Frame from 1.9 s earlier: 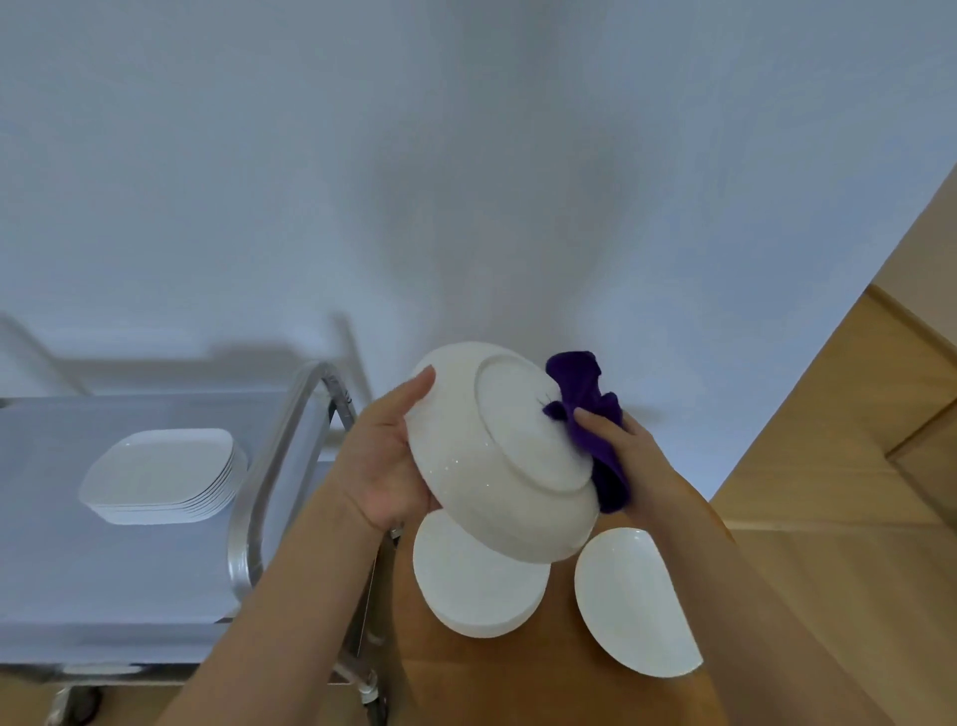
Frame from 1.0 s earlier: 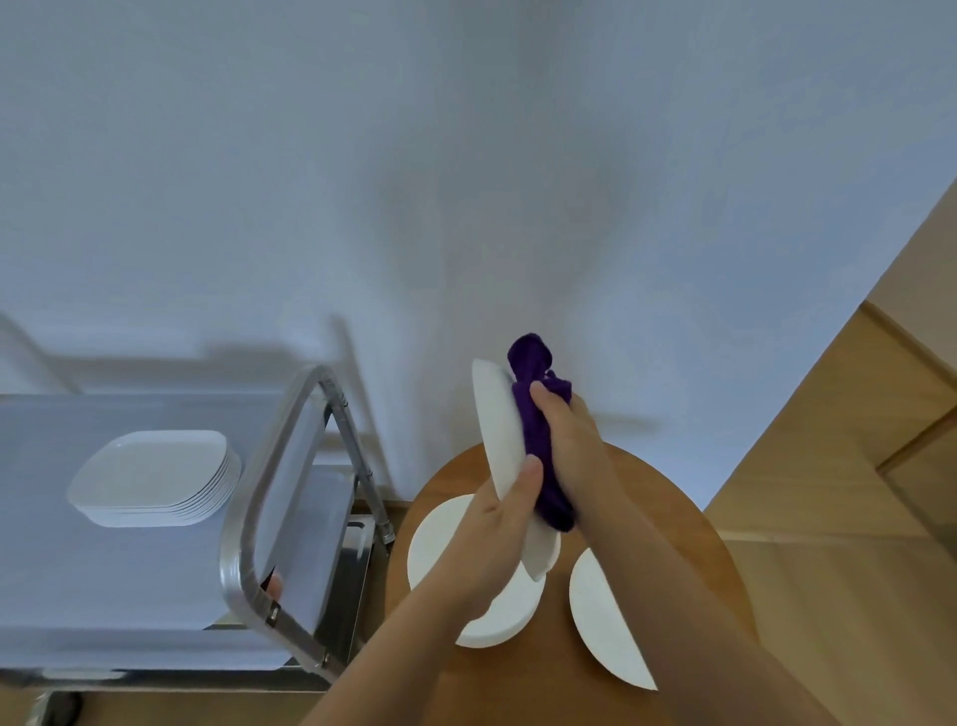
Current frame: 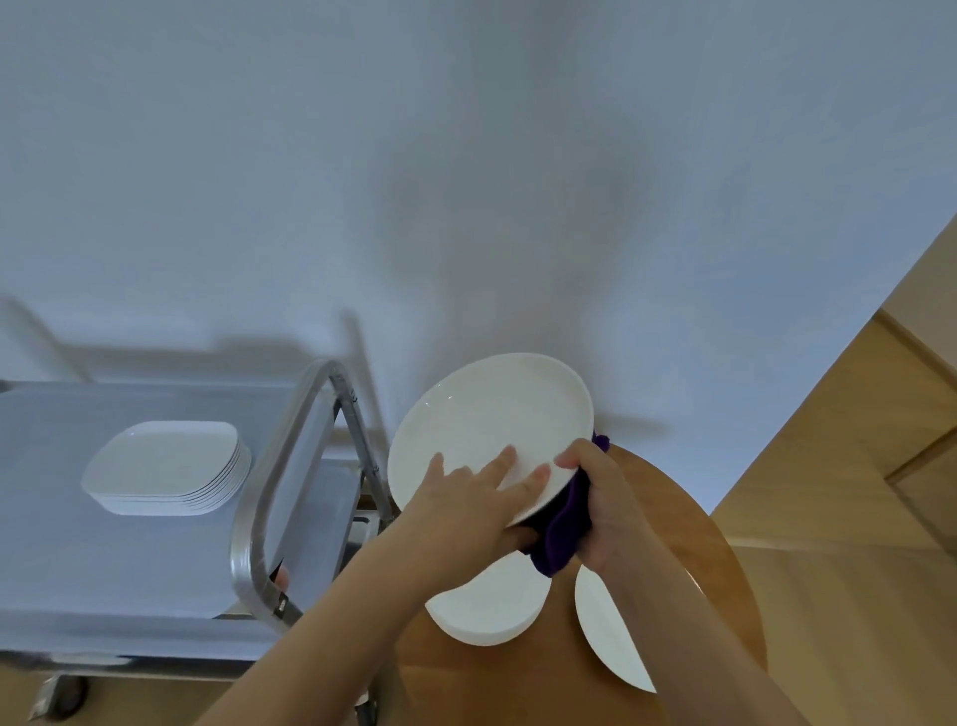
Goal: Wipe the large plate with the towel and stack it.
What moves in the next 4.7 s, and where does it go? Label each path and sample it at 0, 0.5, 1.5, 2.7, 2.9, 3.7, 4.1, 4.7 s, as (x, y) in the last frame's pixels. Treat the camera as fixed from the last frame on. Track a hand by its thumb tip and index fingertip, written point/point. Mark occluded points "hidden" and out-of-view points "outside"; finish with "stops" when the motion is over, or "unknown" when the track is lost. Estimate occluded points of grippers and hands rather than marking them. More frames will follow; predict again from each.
large round white plate: (492, 433) (508, 464) (499, 454) (473, 564) (480, 562) (482, 576) (482, 563) (482, 563)
large round white plate: (615, 626) (615, 626) (615, 626) (615, 626) (615, 626) (615, 626) (615, 626) (641, 618)
purple towel: (565, 518) (614, 553) (488, 489) (563, 630) (574, 642) (582, 650) (637, 652) (696, 670)
left hand: (541, 530)/(550, 455) (426, 440)/(457, 434) (411, 428)/(477, 438) (417, 519)/(447, 526) (431, 519)/(455, 526) (423, 556)/(404, 558) (583, 604)/(587, 598) (585, 600)/(574, 609)
right hand: (541, 466)/(520, 446) (587, 462)/(574, 467) (470, 539)/(454, 507) (546, 596)/(541, 611) (564, 603)/(558, 601) (574, 614)/(571, 600) (635, 621)/(632, 609) (694, 651)/(685, 629)

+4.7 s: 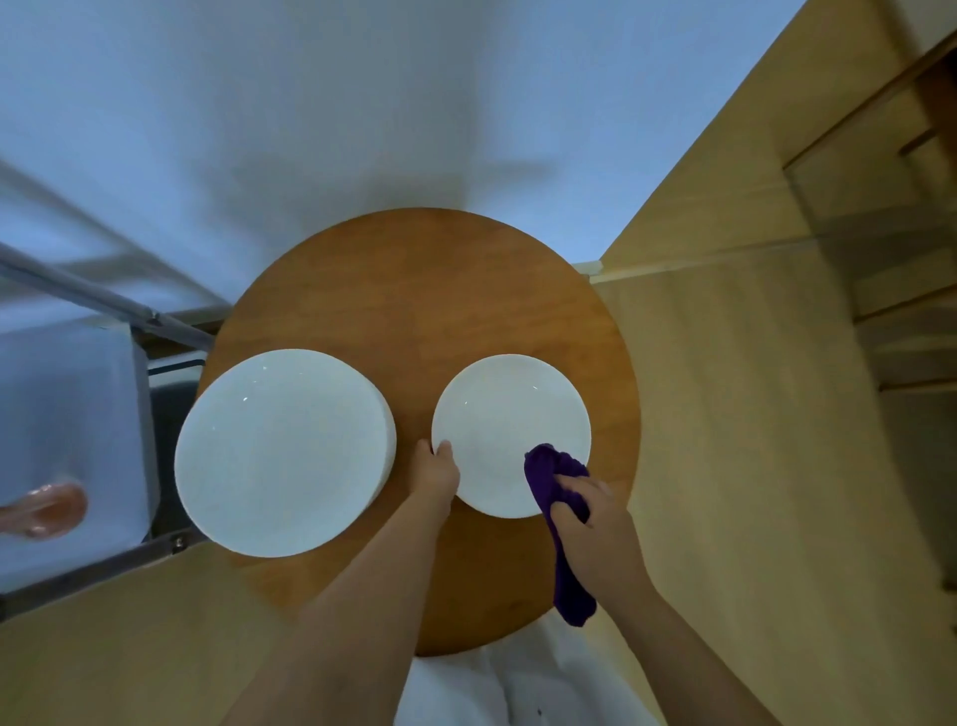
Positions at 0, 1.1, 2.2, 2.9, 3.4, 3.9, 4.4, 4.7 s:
large round white plate: (511, 434) (395, 448) (1, 435) outside hidden outside outside outside
purple towel: (558, 516) (470, 432) (200, 419) outside hidden hidden hidden hidden
left hand: (445, 438)/(438, 441) (224, 430)/(284, 430) unknown
right hand: (557, 498)/(549, 468) (449, 412)/(528, 343) (181, 520)/(162, 377) outside unknown

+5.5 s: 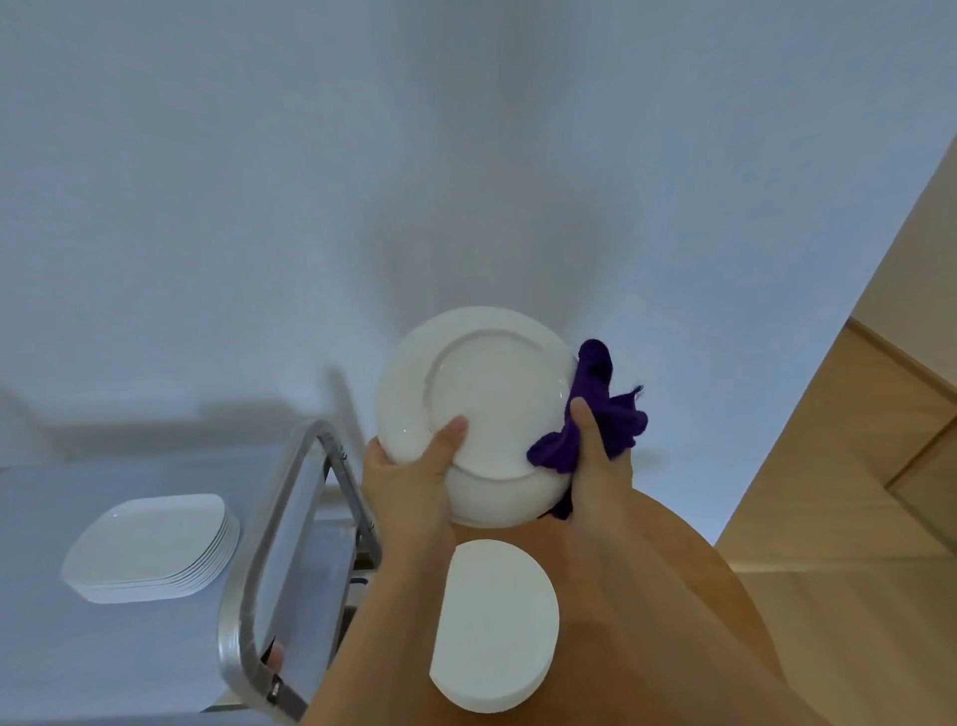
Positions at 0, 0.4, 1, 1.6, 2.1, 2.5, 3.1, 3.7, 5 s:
large round white plate: (481, 416) (504, 464) (472, 417) (501, 472) (488, 481) (522, 442) (515, 478) (554, 495) (491, 611)
purple towel: (594, 419) (604, 402) (548, 452) (538, 430) (528, 458) (588, 459) (618, 523) (477, 468) (619, 642)
left hand: (466, 419)/(417, 411) (405, 417)/(481, 414) (498, 422)/(526, 420) (517, 456)/(542, 446) (463, 439)/(494, 430) (575, 509)/(575, 460) (432, 457)/(457, 453) (458, 454)/(489, 454) (434, 583)/(456, 592)
right hand: (573, 400)/(576, 398) (587, 397)/(569, 399) (539, 459)/(551, 434) (508, 408)/(523, 388) (522, 462)/(523, 453) (567, 417)/(549, 399) (589, 468)/(558, 466) (465, 469)/(467, 434) (602, 625)/(607, 618)

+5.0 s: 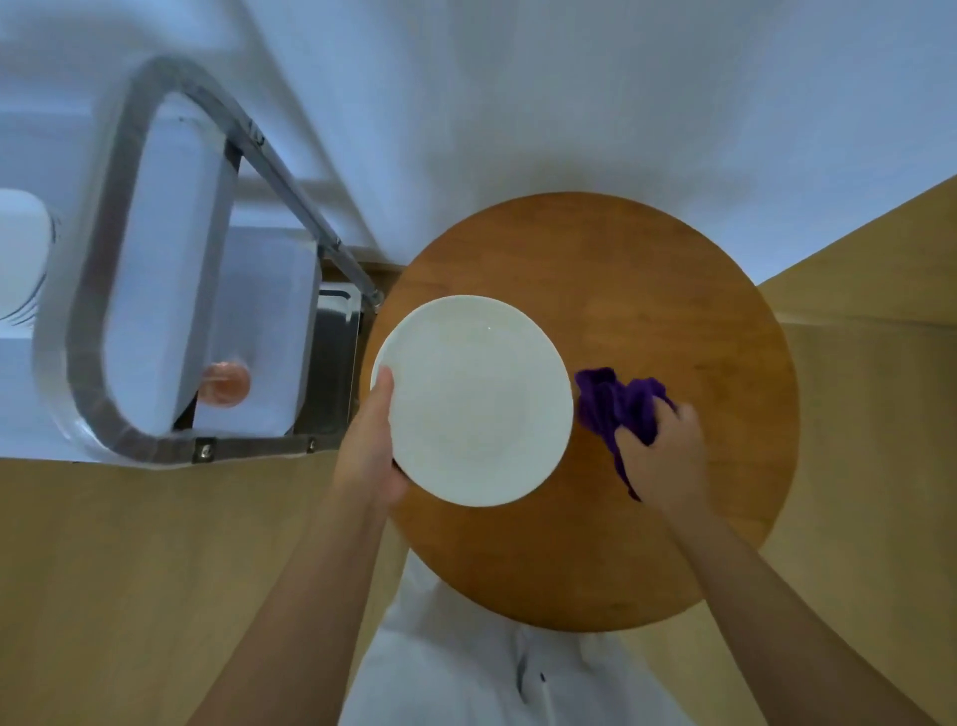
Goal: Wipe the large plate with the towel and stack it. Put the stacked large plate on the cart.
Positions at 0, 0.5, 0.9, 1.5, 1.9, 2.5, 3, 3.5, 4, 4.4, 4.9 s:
large round white plate: (473, 400) (460, 380) (464, 380) (466, 379) (443, 405) outside outside outside outside outside outside
stack of round white plates: (475, 401) (475, 401) (472, 395) (480, 394) (471, 407) (304, 571) outside outside outside outside outside
purple towel: (621, 413) (601, 443) (623, 430) stops
left hand: (392, 365)/(427, 367) (374, 359)/(391, 365) (389, 371)/(365, 353) (392, 363)/(414, 360) (361, 376)/(389, 369) (76, 562)/(141, 543) outside outside outside outside outside
right hand: (614, 421)/(624, 415) (569, 378)/(592, 367) (517, 358)/(538, 338) (533, 354)/(523, 352) (535, 369)/(523, 365) (429, 450)/(361, 470) outside outside outside outside outside

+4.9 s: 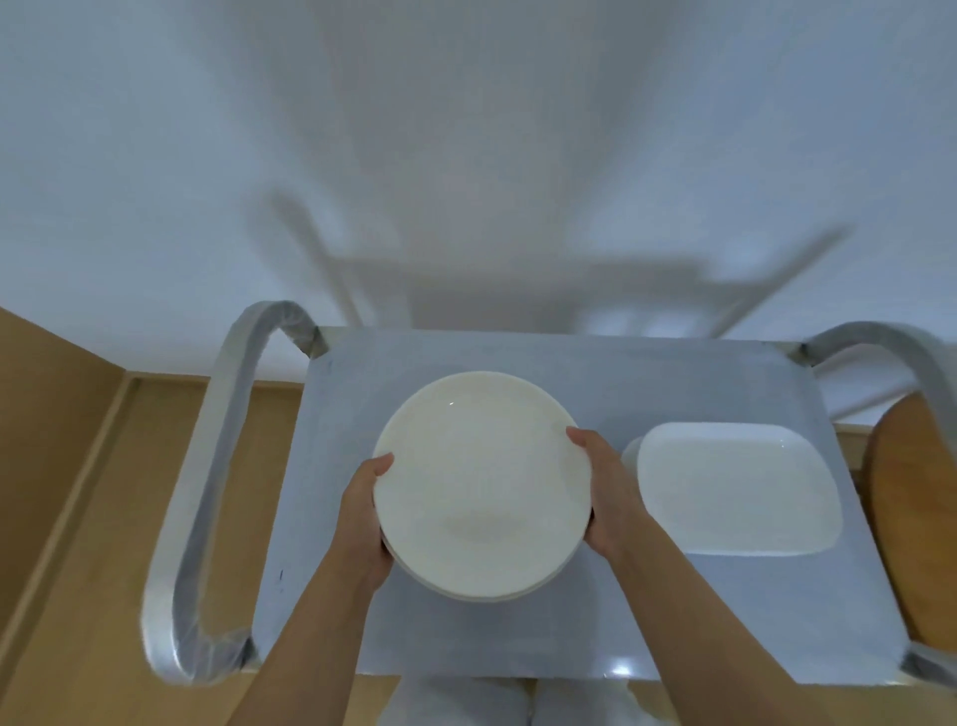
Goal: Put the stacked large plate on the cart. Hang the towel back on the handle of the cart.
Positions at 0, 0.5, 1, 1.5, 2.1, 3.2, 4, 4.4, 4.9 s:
large round white plate: (483, 484) (480, 485) (465, 433) stops
stack of round white plates: (483, 488) (480, 489) (446, 446) stops
left hand: (392, 457)/(418, 451) (410, 448)/(405, 437) (792, 549)/(775, 496) outside outside outside outside outside outside
right hand: (562, 432)/(541, 439) (566, 433)/(549, 439) (898, 605)/(883, 583) outside outside outside outside outside outside

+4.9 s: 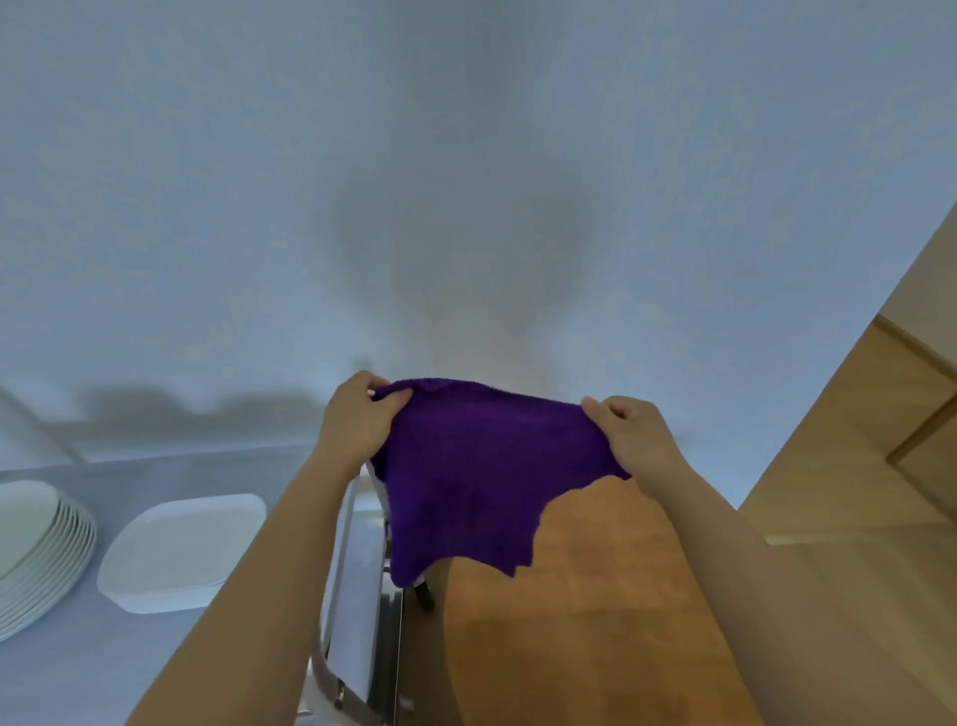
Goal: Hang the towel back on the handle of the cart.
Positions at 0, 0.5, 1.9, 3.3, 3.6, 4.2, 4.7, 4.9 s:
purple towel: (481, 464) (504, 466) (482, 527) (477, 454) (493, 430) (497, 522) (464, 521) (452, 523)
left hand: (408, 383)/(399, 391) (407, 392)/(398, 404) (451, 419)/(491, 427) (390, 369)/(412, 370) (423, 303)/(446, 299) (437, 440)/(506, 477) (473, 458)/(475, 428) (461, 453)/(467, 427)
right hand: (582, 396)/(603, 430) (579, 374)/(595, 403) (523, 435)/(500, 416) (546, 369)/(546, 365) (608, 329)/(538, 333) (497, 466)/(489, 441) (510, 494)/(505, 496) (524, 487)/(526, 518)

